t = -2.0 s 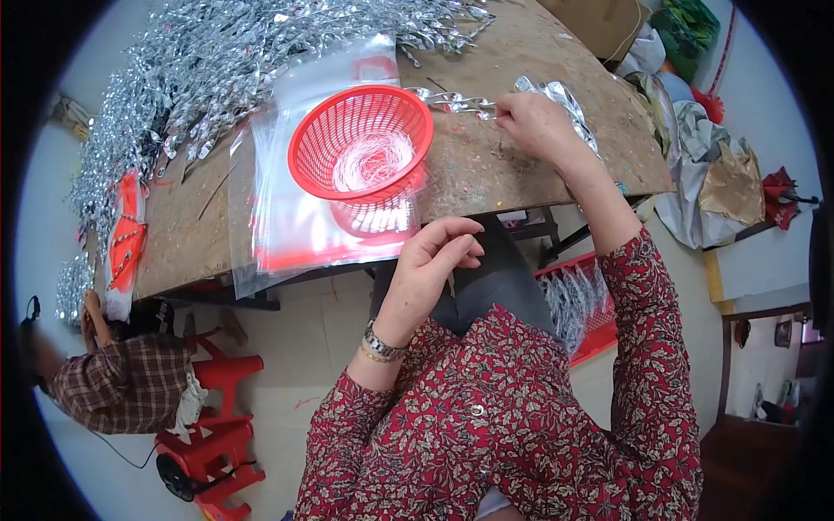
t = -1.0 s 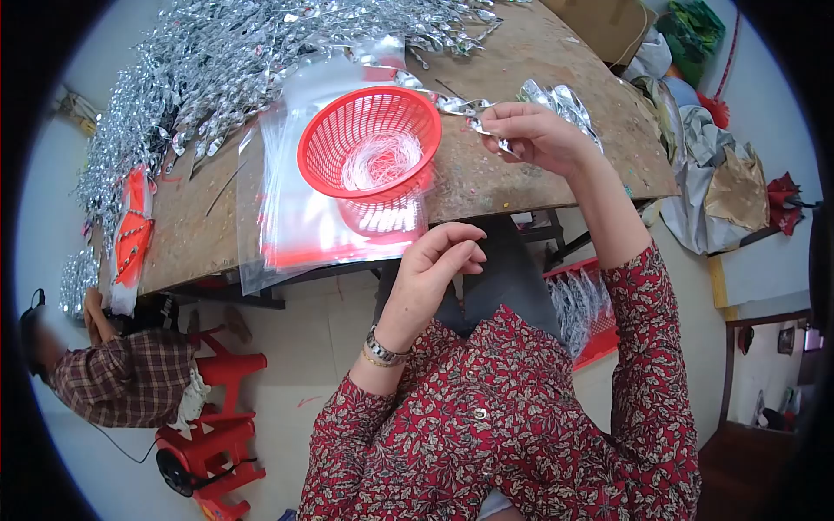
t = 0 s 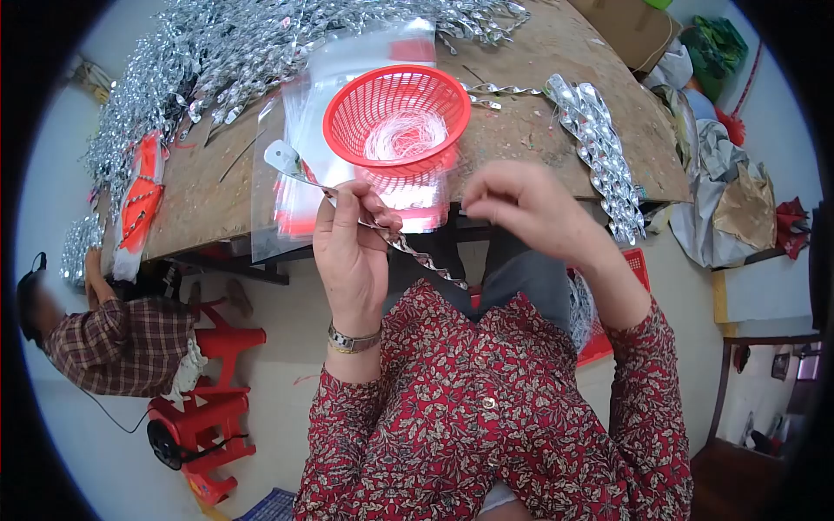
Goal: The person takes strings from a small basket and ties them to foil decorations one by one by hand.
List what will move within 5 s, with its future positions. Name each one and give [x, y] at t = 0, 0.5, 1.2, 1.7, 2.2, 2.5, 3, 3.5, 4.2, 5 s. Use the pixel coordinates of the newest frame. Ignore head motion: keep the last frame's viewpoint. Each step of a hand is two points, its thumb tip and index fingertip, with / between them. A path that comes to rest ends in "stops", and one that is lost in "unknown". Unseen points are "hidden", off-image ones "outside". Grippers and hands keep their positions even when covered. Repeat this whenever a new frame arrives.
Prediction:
twisted silver foil strip: [371, 224] [363, 223] [356, 223] [353, 236] [360, 235] [364, 238] [353, 224] [351, 227] [387, 226] [450, 237]
thin white string: hidden hidden hidden hidden [389, 117] [391, 114] [391, 129] [402, 108] [422, 169] [512, 190]
left hand: [340, 193]/[362, 185] [353, 201]/[370, 196] [349, 203]/[366, 199] [342, 214]/[358, 209] [348, 212]/[364, 206] [350, 211]/[365, 207] [347, 184]/[350, 171] [337, 178]/[349, 159] [405, 181]/[420, 174] [478, 208]/[487, 212]
right hand: [476, 212]/[475, 203] [409, 121]/[409, 116] [404, 115]/[400, 113] [392, 115]/[391, 110] [397, 106]/[399, 100] [394, 95]/[398, 92] [406, 101]/[408, 92] [427, 70]/[425, 71] [466, 148]/[462, 133] [567, 258]/[556, 250]

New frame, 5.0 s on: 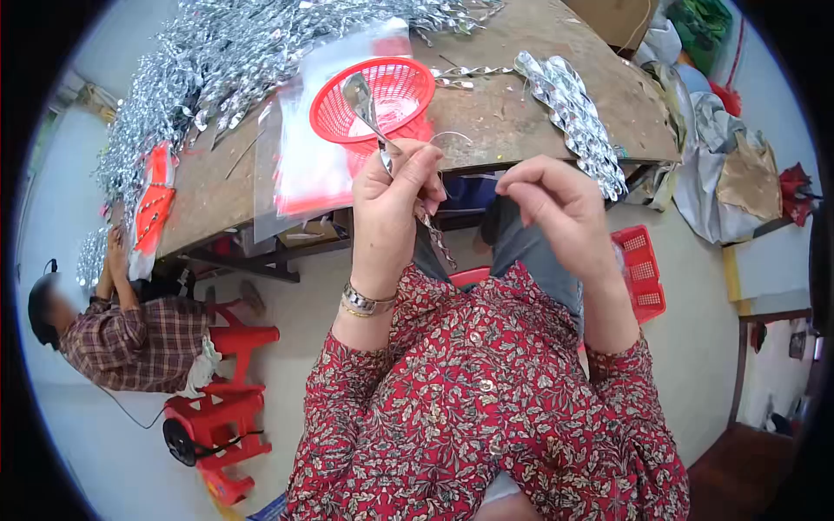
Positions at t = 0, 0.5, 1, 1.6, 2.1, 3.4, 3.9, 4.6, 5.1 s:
twisted silver foil strip: [401, 180] [441, 185] [446, 187] [441, 172] [450, 167] [449, 181] [449, 176] [450, 181] [458, 185]
thin white string: [452, 134] [491, 166] [477, 176] [490, 152] [492, 152] [494, 172] [483, 176] [496, 170] [486, 150]
left hand: [423, 152]/[433, 156] [468, 180]/[473, 179] [473, 181]/[477, 185] [465, 163]/[473, 150] [478, 154]/[485, 146] [470, 161]/[478, 153] [469, 161]/[476, 161] [436, 153]/[478, 175] [447, 160]/[488, 185]
right hand: [516, 191]/[505, 185] [488, 181]/[477, 166] [489, 170]/[480, 169] [510, 153]/[506, 155] [504, 150]/[498, 139] [505, 158]/[501, 128] [491, 174]/[484, 157] [503, 158]/[501, 161] [493, 147]/[491, 150]

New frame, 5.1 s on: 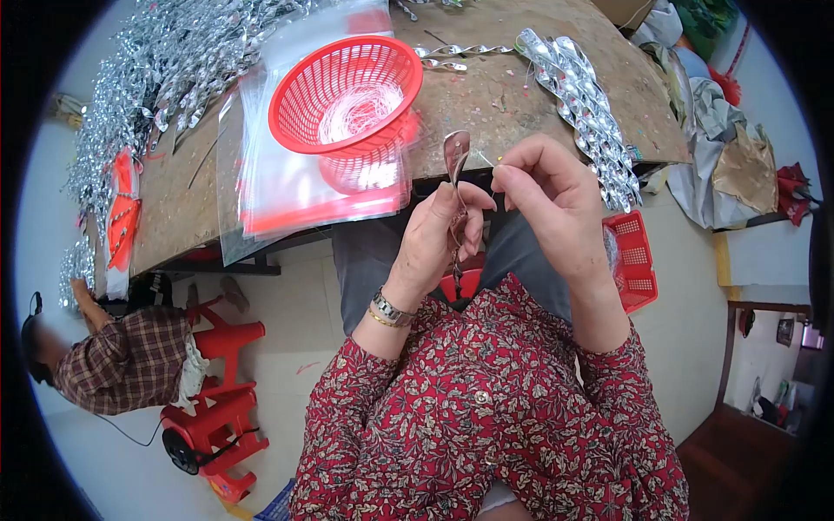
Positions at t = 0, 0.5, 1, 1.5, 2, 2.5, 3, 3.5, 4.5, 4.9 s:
twisted silver foil strip: [455, 208] [462, 217] [464, 218] [475, 220] [490, 215] [474, 229] [473, 189] [461, 190] [462, 220] [465, 223]
thin white string: [496, 176] [488, 170] [488, 170] [495, 182] [502, 189] [492, 207] [485, 197] [466, 184] [516, 231] [510, 214]
left hand: [441, 179]/[490, 206] [448, 186]/[492, 210] [452, 189]/[494, 213] [470, 200]/[501, 226] [480, 208]/[504, 222] [472, 201]/[482, 194] [461, 183]/[461, 184] [442, 174]/[442, 177] [372, 152]/[393, 155] [376, 164]/[396, 166]
right hand: [506, 172]/[503, 175] [500, 174]/[497, 177] [500, 174]/[497, 177] [505, 172]/[503, 166] [516, 185]/[511, 183] [507, 204]/[506, 199] [495, 182]/[489, 178] [488, 188]/[477, 164] [589, 271]/[586, 261] [576, 234]/[574, 229]

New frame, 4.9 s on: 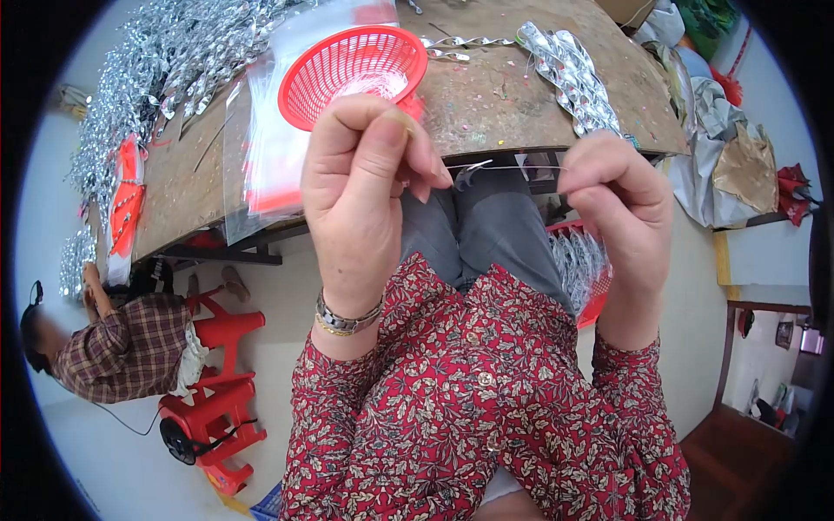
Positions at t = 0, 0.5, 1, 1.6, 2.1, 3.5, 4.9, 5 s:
thin white string: [508, 168] [489, 190] [480, 175] [486, 171] [503, 193] [500, 184] [521, 119] [525, 113]
left hand: [386, 120]/[404, 122] [444, 144]/[458, 130] [464, 158]/[466, 130] [472, 168]/[478, 147] [483, 184]/[488, 181] [483, 193]/[488, 190] [484, 113]/[523, 127] [485, 102]/[529, 119]
right hand: [571, 193]/[569, 187] [504, 172]/[495, 150] [490, 184]/[475, 161] [496, 183]/[492, 178] [509, 175]/[503, 170] [513, 183]/[504, 162] [544, 105]/[546, 102] [547, 94]/[548, 93]

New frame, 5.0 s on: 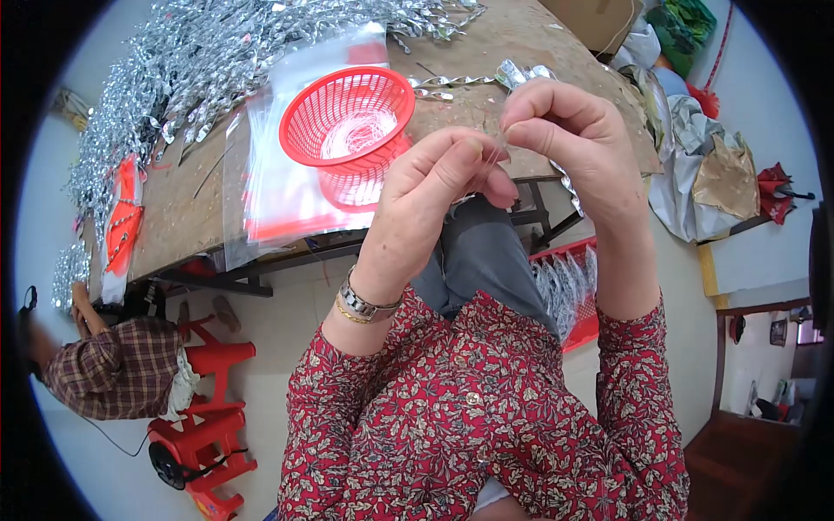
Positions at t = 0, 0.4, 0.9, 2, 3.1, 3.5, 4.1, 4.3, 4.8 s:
thin white string: [496, 150] [497, 134] [495, 131] [510, 179] [499, 157] [494, 164] [498, 175] stops
left hand: [463, 143]/[500, 155] [473, 129]/[500, 140] [477, 144]/[490, 146] [492, 185]/[495, 179] [484, 161]/[493, 160] [486, 166]/[497, 168] [486, 170]/[498, 171] [485, 171]/[498, 173] [493, 181]/[505, 188]
right hand: [514, 133]/[515, 132] [511, 122]/[511, 122] [522, 115]/[503, 118] [520, 166]/[525, 181] [517, 171]/[515, 169] [514, 191]/[511, 182] [512, 186]/[516, 181] [517, 179]/[515, 176] [517, 172]/[512, 169]

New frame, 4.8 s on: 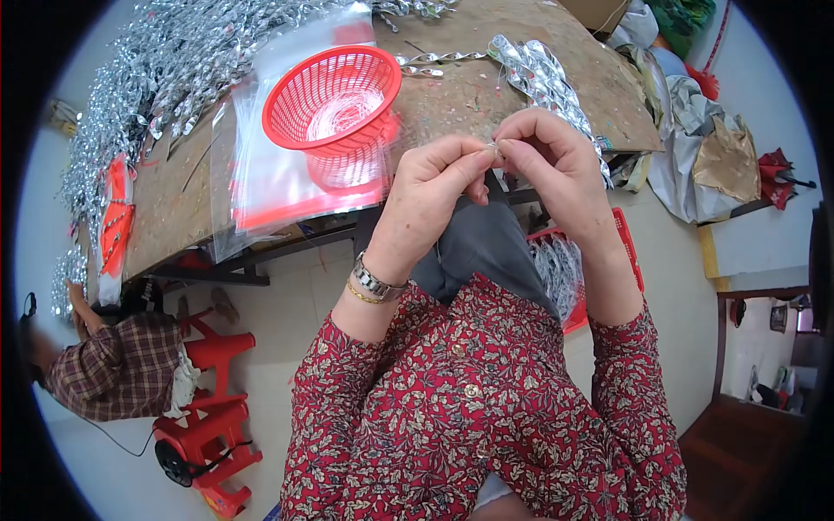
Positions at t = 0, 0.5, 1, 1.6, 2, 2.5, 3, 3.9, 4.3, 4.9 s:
left hand: [485, 155]/[498, 163] [488, 160]/[499, 169] [479, 152]/[490, 160] [482, 159]/[490, 161] [483, 159]/[492, 162] [479, 159]/[490, 160] [478, 162]/[490, 165] [479, 168]/[487, 167] [474, 165]/[486, 164] [474, 167]/[482, 172]
right hand: [510, 146]/[504, 143] [503, 148]/[498, 145] [512, 151]/[506, 146] [502, 148]/[497, 146] [503, 145]/[501, 146] [509, 152]/[508, 148] [503, 159]/[500, 153] [501, 160]/[503, 157] [497, 156]/[491, 155] [547, 126]/[536, 121]

